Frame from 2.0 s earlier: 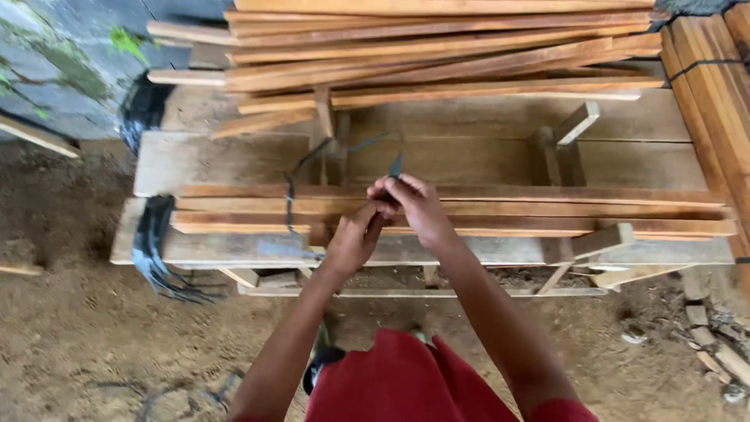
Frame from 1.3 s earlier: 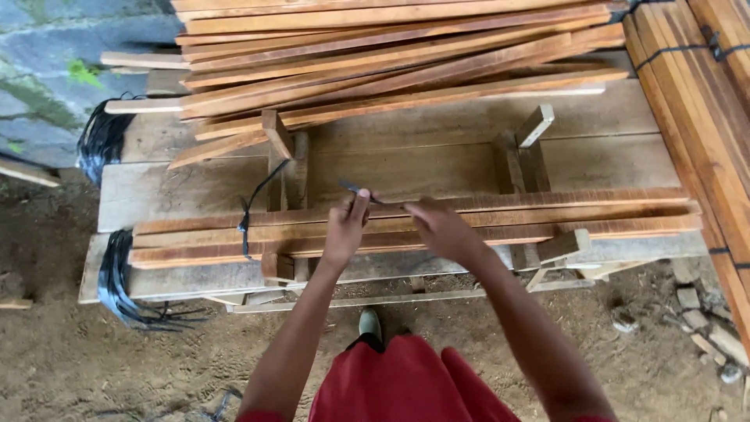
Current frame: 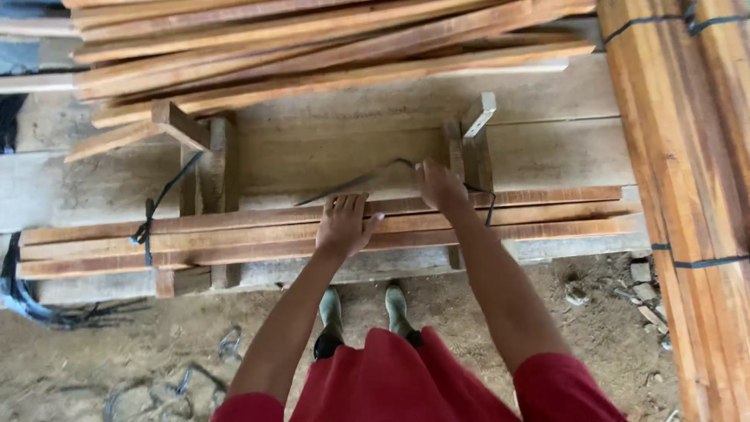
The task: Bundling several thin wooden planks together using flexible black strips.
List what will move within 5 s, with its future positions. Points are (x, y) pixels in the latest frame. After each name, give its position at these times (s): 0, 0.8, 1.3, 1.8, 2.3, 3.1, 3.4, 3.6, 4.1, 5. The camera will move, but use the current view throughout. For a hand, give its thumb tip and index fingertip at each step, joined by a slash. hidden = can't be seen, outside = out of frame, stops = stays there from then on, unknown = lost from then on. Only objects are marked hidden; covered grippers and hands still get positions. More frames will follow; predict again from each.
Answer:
flexible black strip: (416, 166) (411, 177) (424, 177) (491, 206) (468, 197) (433, 208) (432, 225) (439, 245) (449, 231) (434, 192)
left hand: (377, 216)/(364, 194) (370, 231)/(373, 218) (394, 258)/(386, 247) (424, 246)/(418, 239) (417, 253)/(421, 244) (422, 281)/(422, 276) (437, 303)/(431, 301) (446, 309)/(445, 312) (443, 287)/(447, 283) (435, 130)/(440, 147)
right hand: (420, 166)/(426, 171) (421, 179)/(426, 191) (427, 184)/(421, 173) (422, 189)/(426, 200) (419, 174)/(420, 178) (441, 238)/(441, 225) (435, 265)/(435, 271) (443, 284)/(447, 291) (462, 242)/(468, 264) (445, 136)/(436, 153)

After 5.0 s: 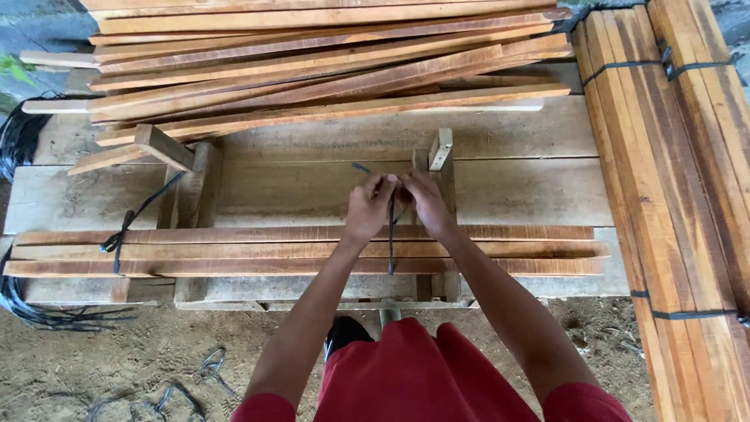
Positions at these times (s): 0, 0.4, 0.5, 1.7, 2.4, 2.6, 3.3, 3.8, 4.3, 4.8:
flexible black strip: (391, 229) (392, 227) (394, 230) (391, 239) (385, 231) (385, 234) (402, 230) (401, 225) (413, 228) (404, 228)
left hand: (391, 172)/(398, 187) (398, 151)/(402, 158) (402, 151)/(400, 159) (407, 211)/(399, 219) (381, 200)/(388, 207) (388, 210)/(383, 215) (394, 204)/(393, 227) (384, 225)/(384, 228) (392, 210)/(398, 217) (384, 214)/(395, 224)
right hand: (405, 176)/(398, 191) (386, 206)/(394, 216) (391, 196)/(402, 212) (414, 210)/(400, 202) (407, 208)/(400, 206) (409, 210)/(405, 208) (409, 195)/(407, 198) (427, 185)/(429, 190) (418, 171)/(406, 181) (419, 165)/(421, 174)

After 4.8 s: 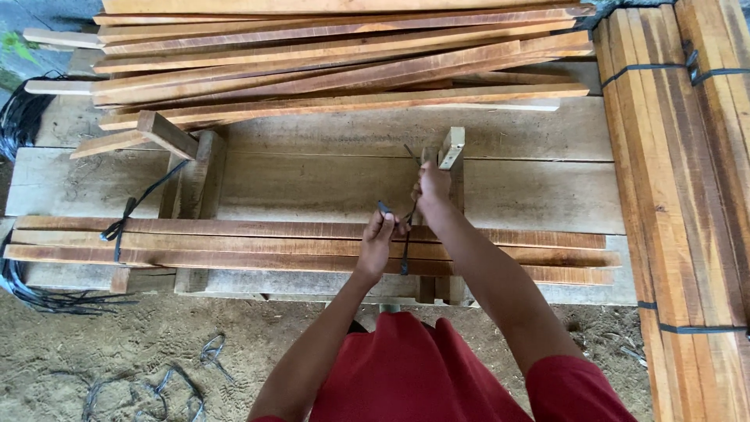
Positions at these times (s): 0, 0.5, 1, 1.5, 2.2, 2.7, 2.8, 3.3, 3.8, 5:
left hand: (387, 214)/(398, 225) (388, 227)/(396, 240) (385, 235)/(390, 250) (389, 251)/(388, 248) (394, 223)/(398, 233) (392, 223)/(399, 245) (395, 229)/(402, 249) (404, 237)/(402, 253) (391, 212)/(387, 229) (401, 227)/(402, 242)
right hand: (426, 164)/(428, 174) (417, 165)/(412, 181) (388, 180)/(392, 195) (391, 186)/(394, 201) (425, 176)/(424, 197) (409, 173)/(415, 185) (402, 173)/(405, 185) (388, 194)/(391, 202) (393, 185)/(396, 196) (414, 180)/(415, 189)

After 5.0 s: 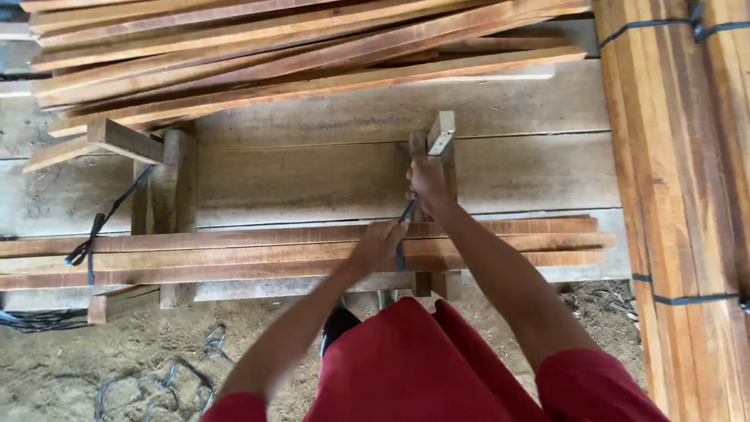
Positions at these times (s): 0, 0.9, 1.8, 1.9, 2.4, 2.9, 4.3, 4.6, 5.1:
flexible black strip: (401, 232) (398, 242) (397, 239) (396, 240) (402, 243) (400, 253) (401, 248) (398, 243) (396, 243)
left hand: (403, 227)/(405, 240) (380, 217)/(377, 208) (391, 222)/(388, 223) (388, 222)/(385, 224) (396, 220)/(396, 221) (407, 227)/(395, 222) (400, 232)/(392, 226) (396, 231)/(378, 225) (396, 226)/(375, 229)
right hand: (411, 168)/(413, 178) (402, 242)/(404, 238) (400, 241)/(410, 244) (400, 241)/(412, 245) (410, 223)/(404, 231) (373, 195)/(377, 215) (403, 236)/(400, 228) (403, 231)/(403, 228) (399, 229)/(402, 226)

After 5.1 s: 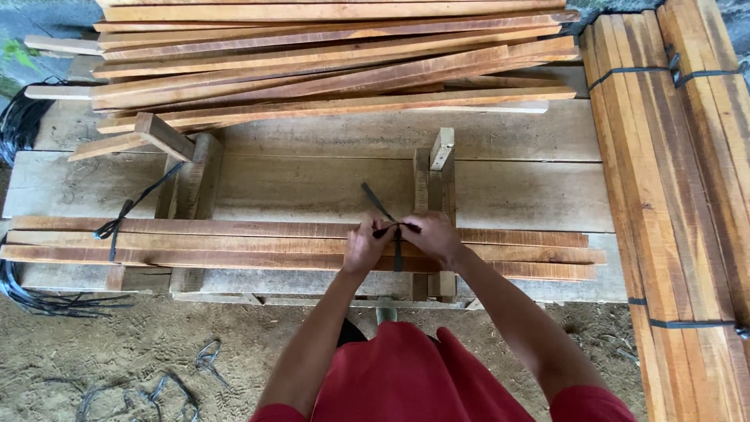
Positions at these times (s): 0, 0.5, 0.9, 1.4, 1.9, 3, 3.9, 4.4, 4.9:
bundle of thin wooden planks: (304, 245) (304, 245) (304, 245) (304, 245) (309, 247) (318, 252) (294, 258) (294, 251) (306, 223)
left hand: (398, 228)/(378, 230) (400, 226)/(385, 222) (399, 225)/(399, 222) (398, 222)/(394, 223) (401, 245)/(397, 251) (316, 239)/(304, 221) (238, 276)/(243, 236) (231, 269)/(242, 227) (238, 237)/(237, 200)
right hand: (401, 228)/(404, 227) (401, 219)/(412, 226) (404, 216)/(406, 220) (406, 222)/(408, 214) (396, 207)/(401, 206) (327, 237)/(335, 226) (362, 285)/(365, 237) (376, 272)/(365, 228) (375, 248)/(375, 200)

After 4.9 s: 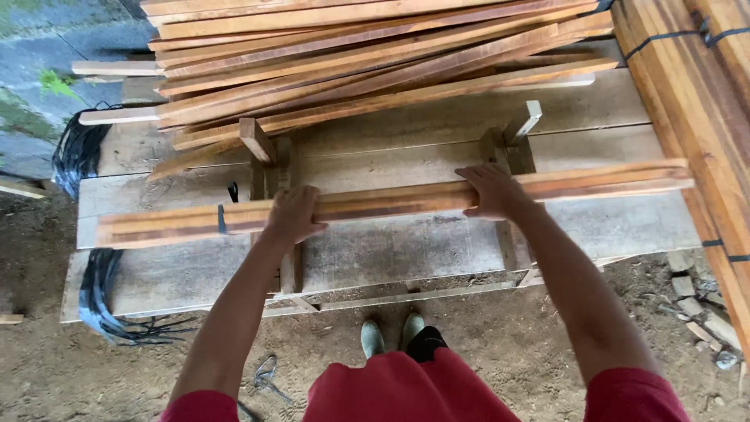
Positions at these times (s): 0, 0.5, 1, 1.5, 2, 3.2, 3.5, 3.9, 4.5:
bundle of thin wooden planks: (396, 202) (393, 199) (395, 195) (391, 200) (395, 202) (409, 204) (416, 205) stops
flexible black strip: (503, 192) (505, 181) (504, 181) (503, 185) (503, 190) (493, 178) stops
left hand: (320, 229)/(316, 192) (354, 219)/(336, 182) (362, 212)/(341, 182) (349, 219)/(318, 190) (350, 221)/(319, 193) (533, 202)/(509, 169) (523, 204)/(525, 166) (519, 208)/(520, 171) (521, 208)/(524, 173)
right hand: (466, 217)/(459, 171) (440, 211)/(447, 174) (417, 211)/(418, 182) (423, 212)/(446, 184) (425, 216)/(445, 186) (572, 203)/(570, 162) (596, 200)/(598, 158) stops

